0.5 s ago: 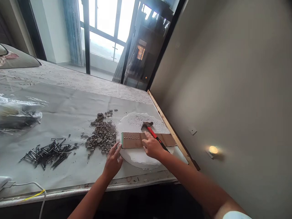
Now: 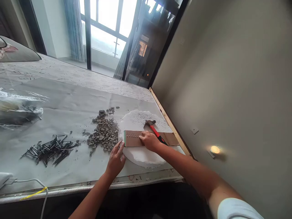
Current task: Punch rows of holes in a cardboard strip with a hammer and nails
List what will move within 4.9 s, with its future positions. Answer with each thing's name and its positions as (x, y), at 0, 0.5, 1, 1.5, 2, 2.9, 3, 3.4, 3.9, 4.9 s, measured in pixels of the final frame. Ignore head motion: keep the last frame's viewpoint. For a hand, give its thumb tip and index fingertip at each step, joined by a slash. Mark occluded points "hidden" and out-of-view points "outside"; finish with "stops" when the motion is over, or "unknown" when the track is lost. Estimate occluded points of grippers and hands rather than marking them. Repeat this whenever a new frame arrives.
left hand: (122, 154)/(125, 142) (122, 154)/(125, 142) (122, 154)/(125, 142) (122, 154)/(125, 142) (122, 154)/(125, 142) (127, 153)/(129, 160) (125, 153)/(127, 159) (123, 153)/(125, 158) (121, 152)/(123, 158) (126, 152)/(128, 155)
right hand: (145, 141)/(141, 140) (145, 135)/(143, 137) (145, 139)/(143, 140) (141, 139)/(141, 137) (143, 137)/(142, 138) (130, 148)/(129, 148) unknown

